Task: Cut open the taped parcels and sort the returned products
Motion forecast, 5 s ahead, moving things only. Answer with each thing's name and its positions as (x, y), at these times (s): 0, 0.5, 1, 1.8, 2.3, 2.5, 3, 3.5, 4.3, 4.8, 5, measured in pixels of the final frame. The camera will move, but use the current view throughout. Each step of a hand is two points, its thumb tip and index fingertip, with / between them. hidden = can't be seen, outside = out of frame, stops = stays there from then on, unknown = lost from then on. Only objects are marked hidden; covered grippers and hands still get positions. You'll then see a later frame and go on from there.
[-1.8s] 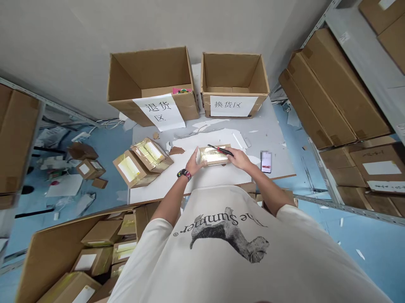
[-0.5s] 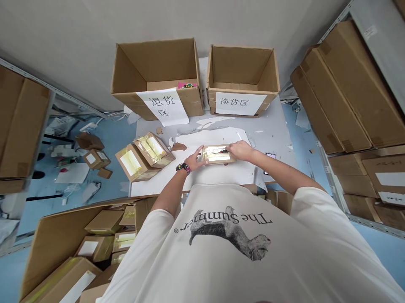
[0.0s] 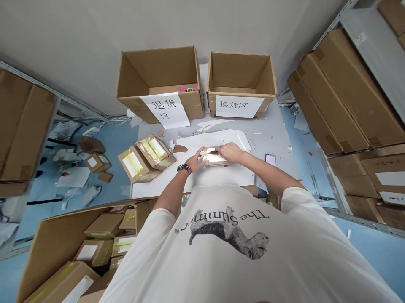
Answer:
red and black utility knife: (220, 151) (224, 151) (232, 152) (251, 150) (247, 153) (241, 149) (232, 142) (231, 142) (244, 149) (246, 158) (244, 161)
left hand: (209, 163)/(203, 147) (209, 164)/(203, 147) (209, 163)/(203, 147) (208, 163)/(201, 147) (217, 163)/(220, 152) (225, 165)/(227, 154) (225, 163)/(226, 154) (228, 163)/(231, 154) (222, 158)/(224, 153) (227, 152)/(230, 145) (227, 152)/(230, 145)
right hand: (222, 154)/(219, 152) (226, 155)/(222, 152) (232, 157)/(230, 153) (257, 152)/(252, 152) (251, 157)/(247, 152) (243, 154)/(240, 149) (229, 152)/(232, 145) (229, 151)/(231, 147) (242, 150)/(241, 149) (245, 158)/(242, 153) (244, 163)/(242, 156)

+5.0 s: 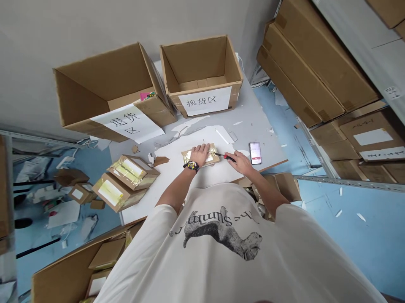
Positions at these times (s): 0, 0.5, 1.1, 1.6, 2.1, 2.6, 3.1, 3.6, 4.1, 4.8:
small taped cardboard parcel: (201, 156) (201, 155) (202, 156) (201, 156) (201, 157) (202, 157) (208, 155) stops
red and black utility knife: (229, 158) (226, 156) (226, 156) (227, 150) (205, 161) (184, 171) (181, 172) (183, 173) (187, 173) (185, 179)
left hand: (209, 153)/(211, 145) (209, 151)/(210, 145) (208, 151)/(210, 145) (209, 151)/(209, 146) (206, 158)/(205, 153) (182, 165)/(179, 165) (182, 167)/(179, 165) (185, 171)/(181, 167) (190, 174)/(189, 167) (187, 178)/(188, 172)
right hand: (229, 160)/(226, 153) (227, 159)/(223, 151) (226, 159)/(223, 151) (229, 154)/(227, 147) (207, 158)/(203, 154) (206, 163)/(202, 155) (202, 165)/(199, 158) (200, 168)/(198, 158) (201, 168)/(198, 160) (198, 162)/(200, 162)

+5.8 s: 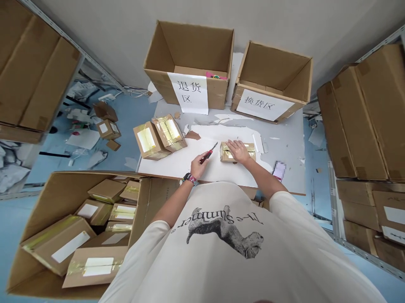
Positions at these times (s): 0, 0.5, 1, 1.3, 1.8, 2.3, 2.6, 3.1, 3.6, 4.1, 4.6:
red and black utility knife: (206, 156) (211, 157) (213, 157) (214, 157) (210, 155) (209, 153) (210, 152) (206, 155) (209, 158) stops
left hand: (208, 159)/(208, 152) (210, 161)/(214, 154) (212, 161)/(215, 153) (213, 161)/(216, 153) (210, 158)/(214, 151) (210, 154)/(214, 149) (210, 154)/(214, 149) (204, 158)/(207, 151) (208, 161)/(210, 154) (208, 162)/(211, 155) (211, 160)/(214, 153)

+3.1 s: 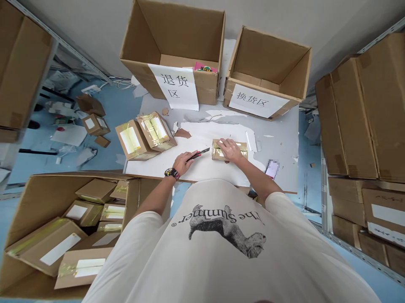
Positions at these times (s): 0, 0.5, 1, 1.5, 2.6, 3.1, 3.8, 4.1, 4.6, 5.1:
red and black utility knife: (196, 155) (200, 158) (201, 159) (202, 158) (209, 158) (205, 161) (204, 159) (204, 156) (202, 152) (202, 148)
left hand: (195, 158)/(198, 151) (199, 162)/(202, 154) (199, 162)/(202, 154) (201, 161)/(205, 153) (208, 162)/(209, 153) (204, 165)/(206, 156) (204, 162)/(207, 153) (203, 159)/(207, 151) (200, 155)/(206, 149) (198, 150)/(205, 145)

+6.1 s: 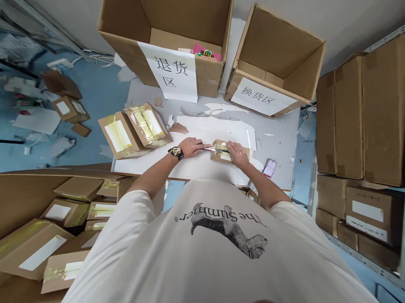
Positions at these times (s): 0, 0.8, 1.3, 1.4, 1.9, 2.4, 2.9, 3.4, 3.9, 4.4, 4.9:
red and black utility knife: (206, 148) (205, 143) (209, 138) (209, 138) (202, 140) (195, 145) (196, 148) (187, 154) stops
left hand: (203, 150)/(210, 145) (202, 145)/(211, 144) (206, 141)/(215, 141) (206, 141)/(215, 141) (197, 143)/(206, 140) (193, 150)/(195, 142) (194, 153)/(196, 146) (217, 151)/(218, 139) (215, 152)/(218, 143) (218, 160)/(225, 156) (217, 163)/(221, 162)
right hand: (230, 150)/(224, 141) (229, 153)/(225, 144) (230, 153)/(225, 143) (230, 153)/(225, 143) (230, 151)/(226, 143) (231, 149)/(227, 142) (223, 147)/(221, 141) (222, 144)/(222, 144) (241, 147)/(239, 143) (232, 164)/(234, 160) (234, 165)/(236, 155)

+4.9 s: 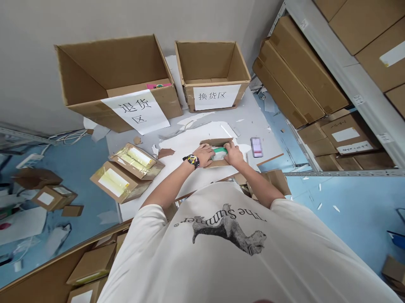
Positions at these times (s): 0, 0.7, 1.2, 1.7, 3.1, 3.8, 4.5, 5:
small taped cardboard parcel: (217, 152) (216, 156) (215, 154) (219, 150) (219, 146) (222, 138) stops
green and white product box: (219, 150) (219, 150) (219, 150) (212, 152) (217, 142) (213, 144) (208, 137) (218, 137)
left hand: (212, 162)/(215, 160) (207, 160)/(208, 159) (206, 160)/(206, 157) (211, 164)/(200, 148) (212, 160)/(198, 146) (210, 151)/(208, 137) (199, 150)/(192, 139) (212, 154)/(200, 146)
right hand: (226, 157)/(224, 148) (232, 156)/(228, 153) (227, 147)/(224, 148) (214, 152)/(210, 153) (217, 150)/(214, 140) (212, 150)/(206, 142) (214, 143)/(214, 131) (217, 143)/(216, 141)

